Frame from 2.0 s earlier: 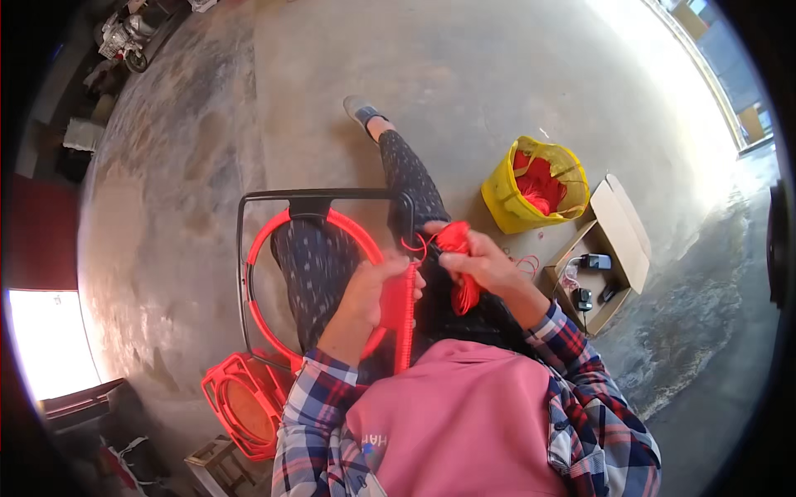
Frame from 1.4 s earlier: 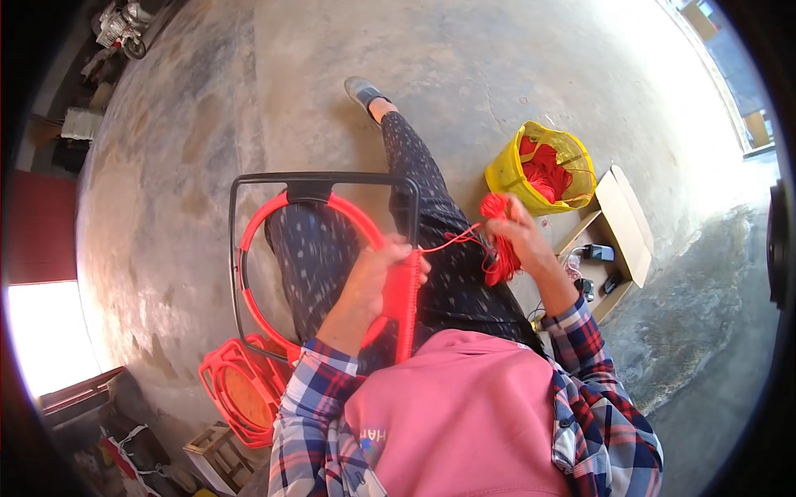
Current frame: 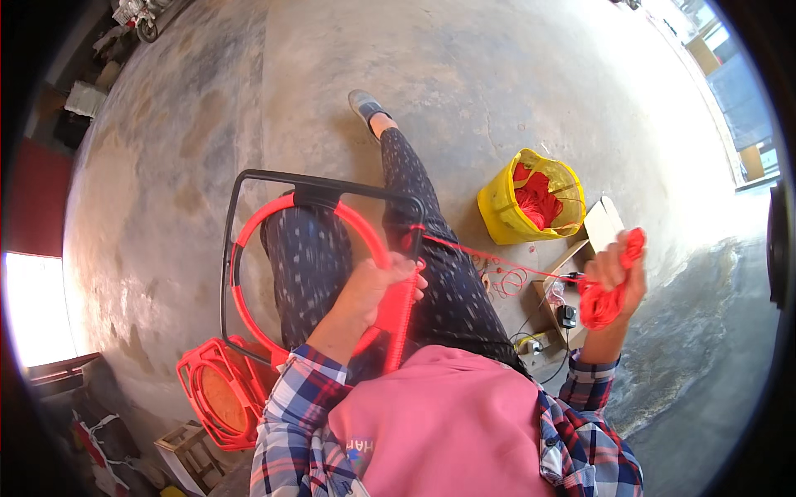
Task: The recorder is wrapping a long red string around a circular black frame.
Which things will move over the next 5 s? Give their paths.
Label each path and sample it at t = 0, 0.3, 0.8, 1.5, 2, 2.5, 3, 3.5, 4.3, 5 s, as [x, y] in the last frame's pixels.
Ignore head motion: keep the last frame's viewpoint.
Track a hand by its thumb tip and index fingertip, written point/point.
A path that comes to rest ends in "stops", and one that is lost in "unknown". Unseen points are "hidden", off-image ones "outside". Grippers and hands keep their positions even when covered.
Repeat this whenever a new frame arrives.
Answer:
bundle of red string: [612, 283] [517, 251] [533, 277] [416, 222] [481, 293] [530, 294] [421, 249] [394, 220] [623, 330] [434, 289]
left hand: [412, 264]/[416, 269] [414, 262]/[415, 268] [406, 250]/[413, 255] [416, 263]/[416, 270] [397, 254]/[397, 263] [393, 250]/[400, 251] [379, 251]/[354, 211] [369, 234]/[404, 237] [396, 246]/[406, 252] [403, 248]/[405, 257]
right hand: [642, 252]/[623, 246] [504, 238]/[503, 228] [530, 264]/[526, 261] [412, 237]/[410, 189] [485, 287]/[477, 276] [527, 272]/[525, 279] [395, 234]/[404, 223] [424, 260]/[426, 238] [658, 313]/[639, 292] [443, 300]/[431, 276]

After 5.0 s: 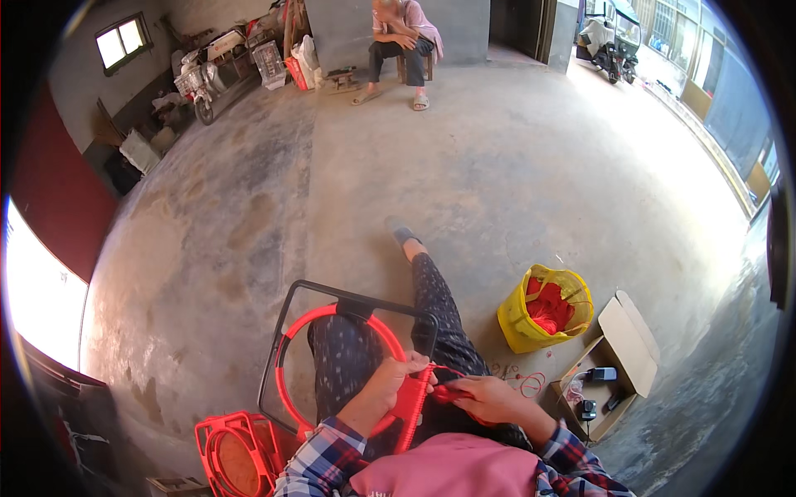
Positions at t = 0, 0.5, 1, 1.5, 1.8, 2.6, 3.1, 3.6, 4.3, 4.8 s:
bundle of red string: [450, 391] [438, 337] [543, 367] [517, 369] [451, 346] [431, 341] [559, 421] [511, 392] [460, 359] [553, 414]
left hand: [425, 358]/[426, 365] [433, 368]/[438, 372] [416, 356]/[415, 362] [413, 358]/[418, 355] [397, 354]/[380, 327] [402, 352]/[417, 357] [422, 355]/[424, 364] [420, 362]/[419, 369] [416, 360]/[416, 366] [403, 345]/[413, 349]
right hand: [458, 400]/[448, 381] [429, 351]/[425, 326] [562, 342]/[553, 346] [523, 347]/[513, 345] [447, 323]/[440, 319] [457, 357]/[460, 342] [588, 405]/[572, 394] [447, 394]/[437, 386] [471, 359]/[468, 342] [552, 397]/[551, 404]

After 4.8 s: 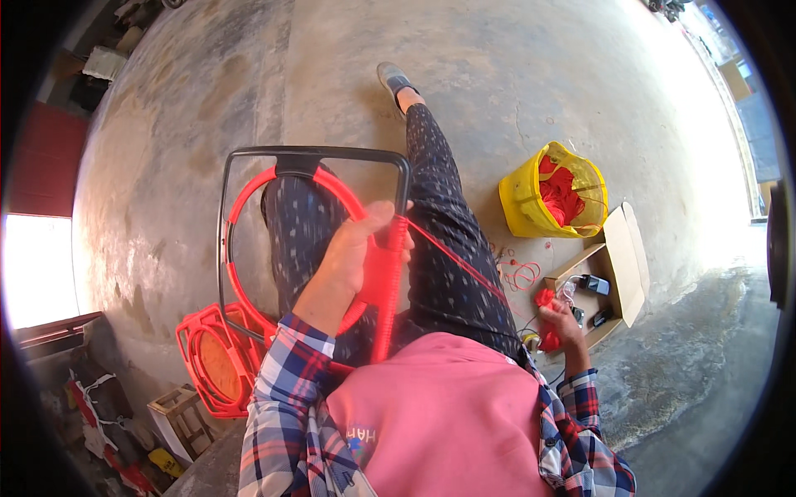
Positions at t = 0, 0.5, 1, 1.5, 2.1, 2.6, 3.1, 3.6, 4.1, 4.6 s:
bundle of red string: [547, 318] [477, 207] [400, 184] [554, 283] [584, 284] [413, 196] [474, 266] [534, 314] [413, 209] [402, 196]
left hand: [390, 211]/[403, 216] [386, 222]/[374, 192] [372, 202]/[414, 210] [415, 232]/[422, 239] [405, 221]/[413, 231] [419, 241]/[425, 248] [407, 234]/[410, 245] [404, 224]/[413, 235] [372, 217]/[347, 182] [377, 211]/[408, 215]
right hand: [549, 298]/[546, 305] [474, 202]/[472, 192] [447, 223]/[455, 198] [588, 264]/[564, 255] [597, 272]/[593, 250] [417, 220]/[410, 179] [500, 268]/[495, 242] [526, 295]/[521, 292] [421, 212]/[420, 206] [436, 234]/[439, 212]

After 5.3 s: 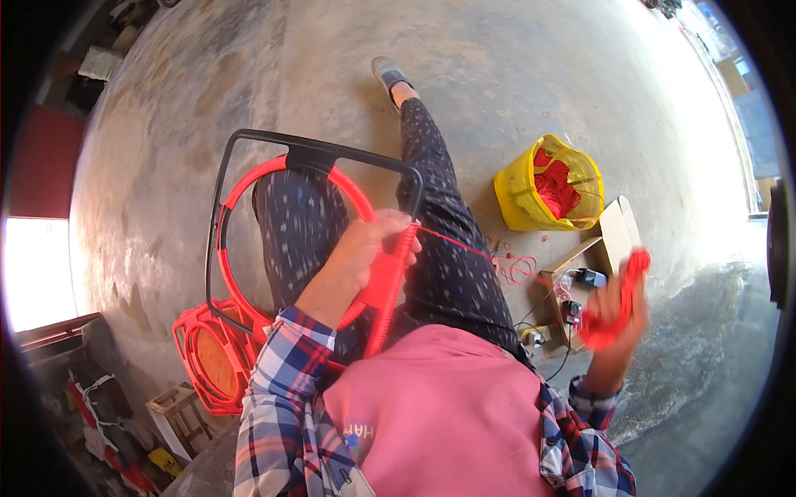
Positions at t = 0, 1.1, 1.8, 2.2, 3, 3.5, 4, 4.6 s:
bundle of red string: [616, 304] [468, 243] [520, 254] [435, 221] [412, 202] [461, 210] [465, 247] [477, 290]
left hand: [404, 216]/[410, 226] [416, 229]/[418, 236] [402, 219]/[408, 222] [379, 215]/[358, 174] [375, 210]/[403, 203] [389, 217]/[407, 207] [402, 222]/[413, 222] [397, 213]/[409, 227]
right hand: [644, 278]/[623, 268] [484, 248]/[481, 237] [536, 228]/[527, 225] [420, 194]/[421, 187] [448, 218]/[443, 216] [474, 223]/[480, 209] [463, 232]/[454, 223] [463, 288]/[465, 278]

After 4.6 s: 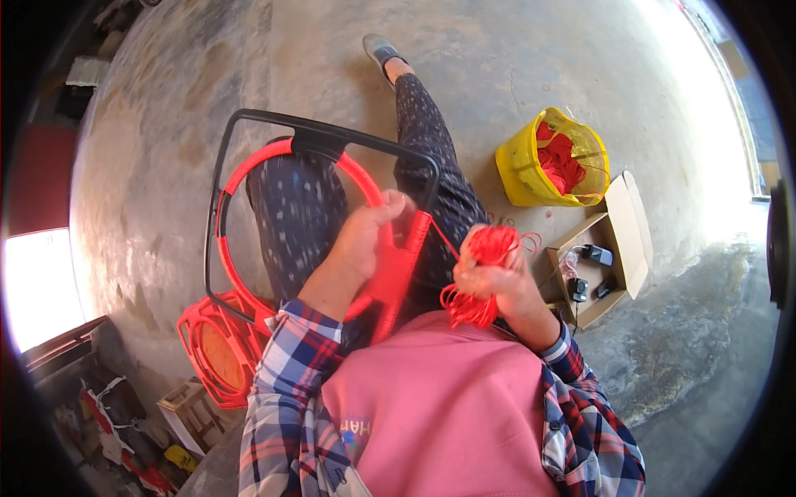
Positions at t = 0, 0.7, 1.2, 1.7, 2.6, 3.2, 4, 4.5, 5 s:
bundle of red string: [483, 273] [477, 264] [623, 237] [458, 265] [569, 271] [533, 222] [408, 169] [633, 270] [496, 244]
left hand: [396, 193]/[409, 207] [401, 238]/[421, 225] [422, 201]/[424, 214] [410, 209]/[412, 218] [393, 199]/[402, 207] [402, 198]/[406, 195] [383, 190]/[412, 185] [411, 207]/[423, 205] [420, 224]/[420, 202]
right hand: [468, 272]/[469, 261] [463, 256]/[464, 249] [647, 223]/[635, 220] [445, 268]/[429, 232] [580, 251]/[568, 257] [541, 210]/[529, 198] [438, 211]/[444, 188] [646, 275]/[636, 251] [475, 247]/[475, 232]

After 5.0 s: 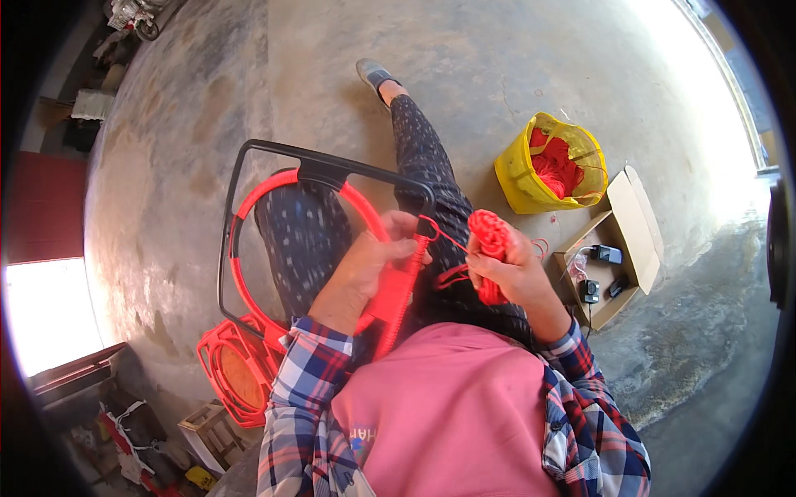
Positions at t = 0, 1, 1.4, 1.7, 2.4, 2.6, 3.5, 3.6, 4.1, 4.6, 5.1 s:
bundle of red string: [489, 253] [439, 231] [413, 211] [455, 218] [540, 263] [503, 226] [429, 214] [479, 220] [612, 334] [442, 242] [406, 210]
left hand: [415, 241]/[415, 221] [394, 222]/[407, 208] [400, 221]/[397, 210] [394, 223]/[402, 222] [389, 221]/[407, 211] [378, 216]/[390, 205] [370, 212]/[402, 207] [373, 214]/[401, 209] [392, 215]/[410, 216] [391, 215]/[409, 211] [389, 219]/[387, 205]
right hand: [468, 259]/[467, 244] [439, 245]/[430, 197] [413, 230]/[408, 199] [475, 204]/[477, 184] [538, 238]/[534, 242] [514, 202]/[503, 188] [457, 226]/[457, 211] [499, 224]/[494, 212] [628, 302]/[613, 284] [439, 255]/[427, 219] [411, 221]/[409, 185]

